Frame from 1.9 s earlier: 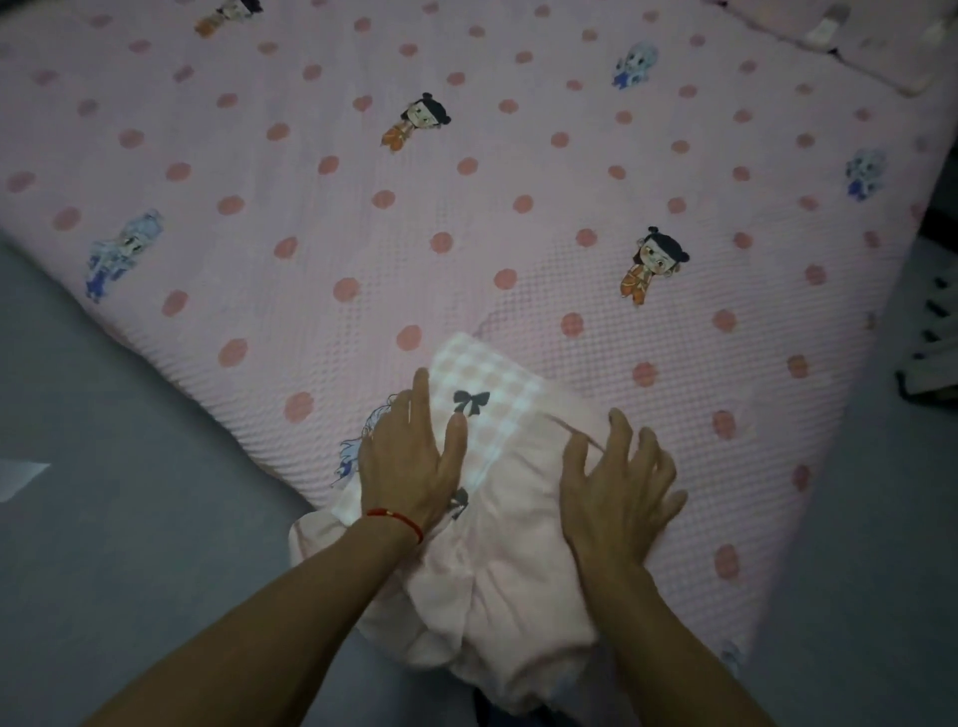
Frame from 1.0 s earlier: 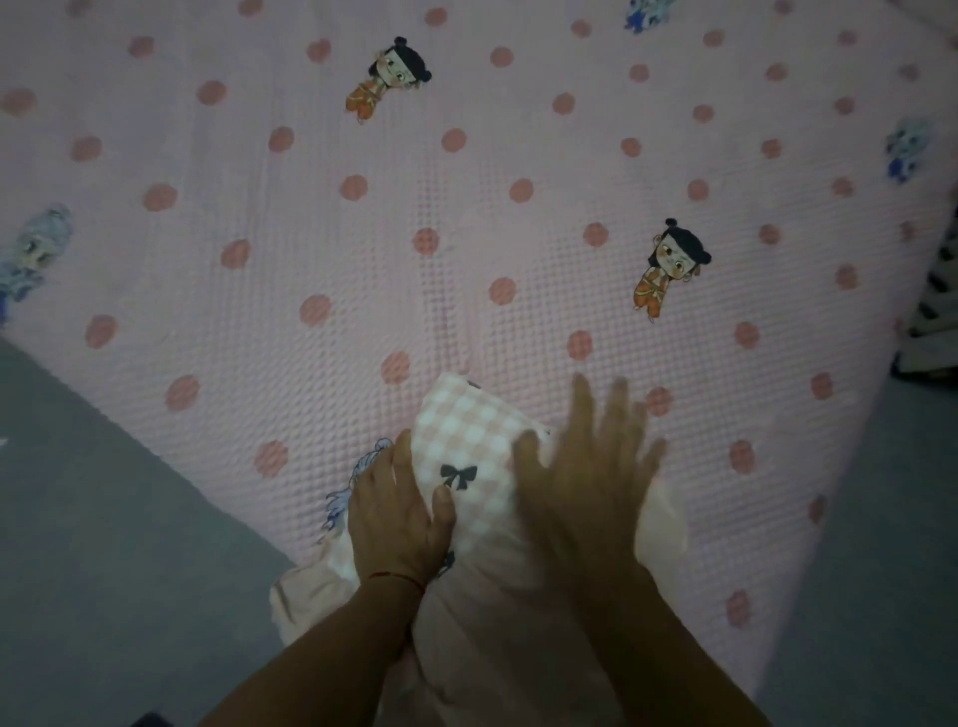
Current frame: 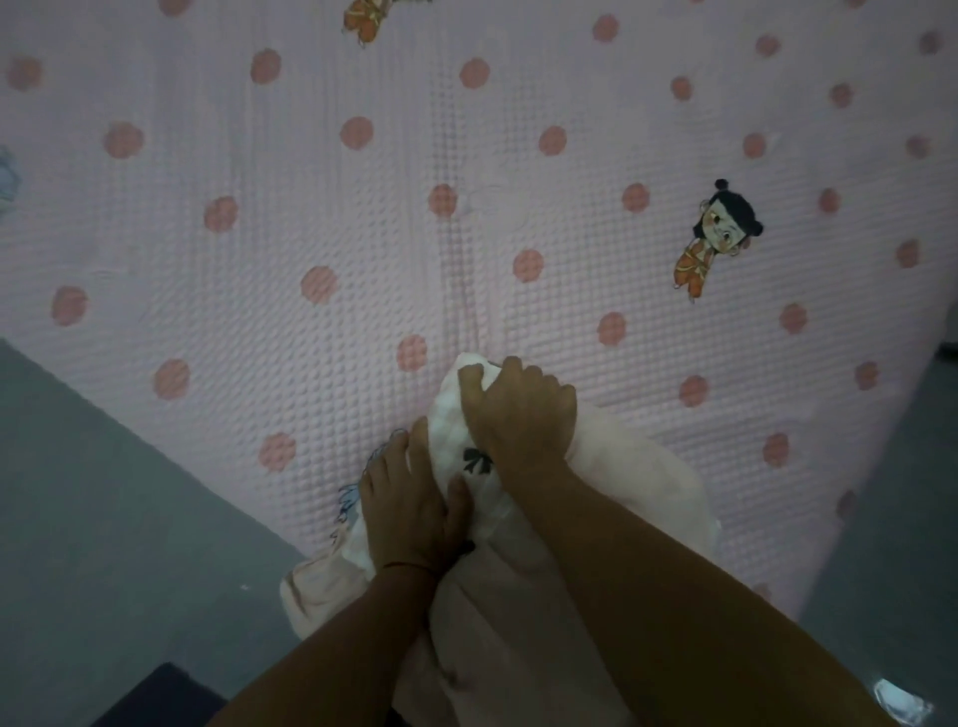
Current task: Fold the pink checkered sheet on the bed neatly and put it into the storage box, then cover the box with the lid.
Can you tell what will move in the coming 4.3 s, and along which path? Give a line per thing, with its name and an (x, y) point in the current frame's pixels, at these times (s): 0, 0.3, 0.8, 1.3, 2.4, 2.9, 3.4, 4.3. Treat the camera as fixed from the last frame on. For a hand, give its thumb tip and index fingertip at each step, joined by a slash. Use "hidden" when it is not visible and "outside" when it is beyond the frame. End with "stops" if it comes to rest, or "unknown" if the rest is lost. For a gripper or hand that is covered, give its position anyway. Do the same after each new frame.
pink checkered sheet: (509, 547) (507, 533) (525, 573) (525, 622) outside outside outside outside
left hand: (458, 463)/(424, 430) (461, 454)/(425, 420) (452, 474)/(426, 431) (439, 559)/(382, 507) outside outside outside outside
right hand: (481, 367)/(504, 405) (494, 358)/(505, 395) (561, 581)/(705, 525) (632, 603)/(636, 556) outside unknown

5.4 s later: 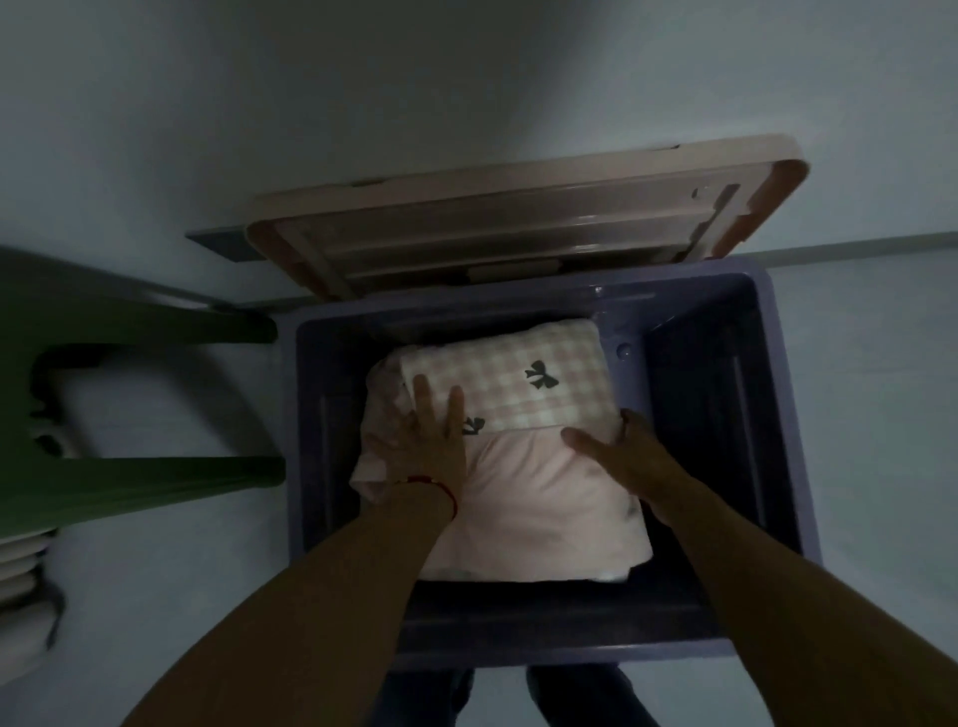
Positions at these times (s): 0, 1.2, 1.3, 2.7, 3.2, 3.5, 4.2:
left hand: (456, 456)/(452, 386) (455, 384)/(407, 398) (452, 387)/(405, 398) (508, 496)/(487, 394) (486, 516)/(470, 406) (484, 552)/(475, 421) (490, 476)/(466, 401)
right hand: (558, 429)/(609, 412) (536, 346)/(603, 339) (532, 343)/(600, 342) (503, 519)/(518, 414) (538, 523)/(520, 411) (534, 524)/(535, 410) (581, 237)/(588, 164)

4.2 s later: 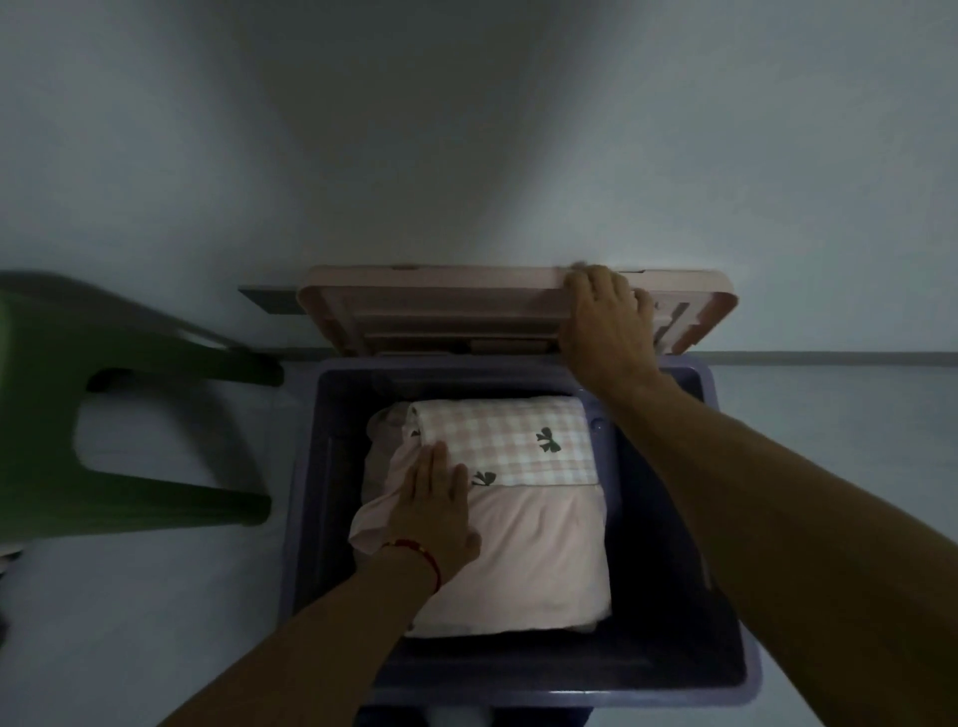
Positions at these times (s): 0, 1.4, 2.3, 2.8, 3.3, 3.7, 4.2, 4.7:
pink checkered sheet: (494, 514) (497, 634) hidden hidden hidden hidden hidden hidden
pink plastic box lid: (512, 310) (558, 447) (510, 506) (497, 506) (481, 515) (481, 514) (504, 512) (538, 512)
left hand: (474, 521)/(458, 452) (426, 608)/(428, 619) (295, 619)/(266, 550) (489, 586)/(470, 488) (642, 631)/(660, 485) (646, 629)/(664, 484) (456, 527)/(463, 464) (311, 506)/(270, 494)
right hand: (565, 327)/(574, 275) (641, 582)/(648, 574) (679, 639)/(702, 660) (727, 552)/(731, 530) (702, 503)/(739, 496) (708, 512)/(732, 522) (555, 507)/(566, 445) (359, 571)/(323, 497)

